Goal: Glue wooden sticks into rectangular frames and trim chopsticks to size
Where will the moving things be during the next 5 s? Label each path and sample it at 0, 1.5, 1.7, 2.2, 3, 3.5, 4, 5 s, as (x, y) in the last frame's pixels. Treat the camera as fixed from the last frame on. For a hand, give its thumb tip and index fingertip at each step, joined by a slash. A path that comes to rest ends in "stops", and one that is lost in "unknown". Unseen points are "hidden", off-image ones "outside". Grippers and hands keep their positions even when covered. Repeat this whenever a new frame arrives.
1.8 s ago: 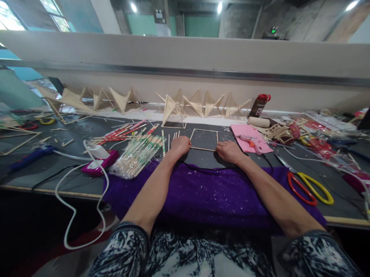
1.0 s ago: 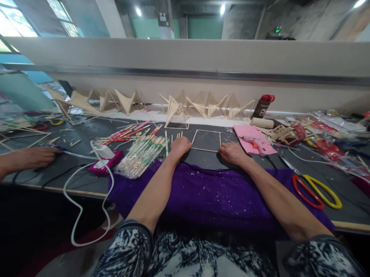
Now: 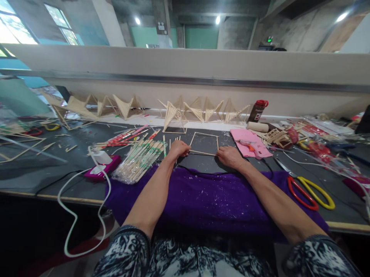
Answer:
glued wooden stick frame: (205, 142) (205, 132) (209, 129) (208, 134) (207, 144) stops
thin wooden stick: (203, 153) (206, 146) (210, 141) (209, 144) (206, 154) stops
thin wooden stick: (218, 144) (218, 140) (222, 135) (218, 136) (219, 146) stops
left hand: (191, 149)/(190, 151) (198, 140)/(194, 137) (198, 138)/(195, 135) (196, 142)/(193, 140) (190, 149)/(190, 149) (189, 152)/(192, 151) (193, 155)/(194, 154) (207, 135)/(209, 134)
right hand: (219, 156)/(219, 156) (220, 153)/(221, 153) (227, 145)/(225, 144) (227, 147)/(224, 146) (230, 149)/(227, 150) (223, 155)/(220, 155) (223, 155)/(220, 156) (221, 143)/(220, 144)

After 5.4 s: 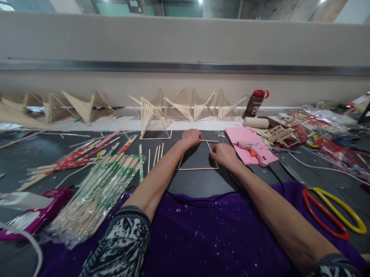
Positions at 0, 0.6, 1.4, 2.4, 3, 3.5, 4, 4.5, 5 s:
glued wooden stick frame: (197, 152) (197, 156) (198, 158) (198, 158) (198, 160) (197, 159) (197, 158) (194, 158) (194, 158)
thin wooden stick: (198, 168) (201, 175) (200, 178) (205, 181) (209, 185) (207, 183) stops
thin wooden stick: (212, 152) (215, 156) (217, 161) (219, 161) (219, 161) (218, 159) (218, 157) (219, 158) (219, 161)
left hand: (200, 141)/(201, 140) (198, 142)/(198, 141) (205, 146)/(207, 143) (209, 147)/(212, 144) (207, 145)/(210, 146) (207, 143)/(210, 143) (201, 136)/(203, 134) (199, 135)/(197, 137) (206, 138)/(204, 139)

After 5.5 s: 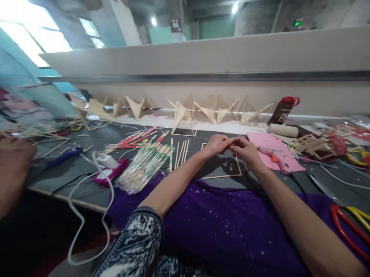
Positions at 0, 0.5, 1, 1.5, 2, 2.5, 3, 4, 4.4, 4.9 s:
left hand: (235, 139)/(230, 149) (220, 148)/(220, 159) (220, 149)/(222, 159) (221, 148)/(221, 160) (222, 147)/(220, 161) (223, 148)/(221, 160) (225, 161)/(223, 162) (227, 214)/(227, 210) (225, 210)/(226, 208) (229, 208)/(229, 208)
right hand: (231, 146)/(230, 142) (219, 155)/(218, 151) (221, 154)/(220, 152) (222, 151)/(221, 153) (222, 149)/(222, 155) (226, 149)/(225, 150) (252, 146)/(250, 145) (227, 175)/(225, 174) (227, 177)/(220, 173) (229, 174)/(227, 173)

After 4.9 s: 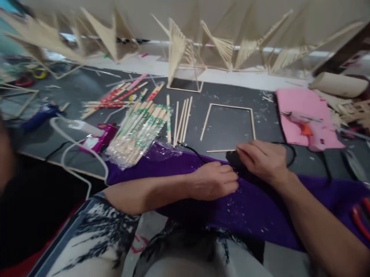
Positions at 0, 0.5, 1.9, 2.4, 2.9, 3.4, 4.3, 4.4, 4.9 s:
glued wooden stick frame: (223, 117) (223, 117) (206, 111) (208, 113) (214, 115) (206, 113) (217, 112) (216, 111) (211, 105)
thin wooden stick: (224, 151) (224, 151) (210, 143) (211, 146) (211, 147) (212, 147) (213, 147) (215, 147) (219, 147)
left hand: (236, 191)/(234, 188) (236, 203)/(232, 193) (205, 132)/(204, 134) (207, 136)/(205, 138) (208, 138)/(206, 140) (211, 137)/(210, 138) (214, 140)/(217, 139) (215, 138)/(217, 137) (210, 123)/(213, 114)
right hand: (242, 153)/(239, 150) (232, 152)/(227, 147) (216, 146)/(216, 144) (218, 147)/(215, 146) (217, 149)/(216, 147) (213, 144)/(217, 143) (220, 142)/(222, 149) (219, 142)/(220, 146) (225, 137)/(225, 141)

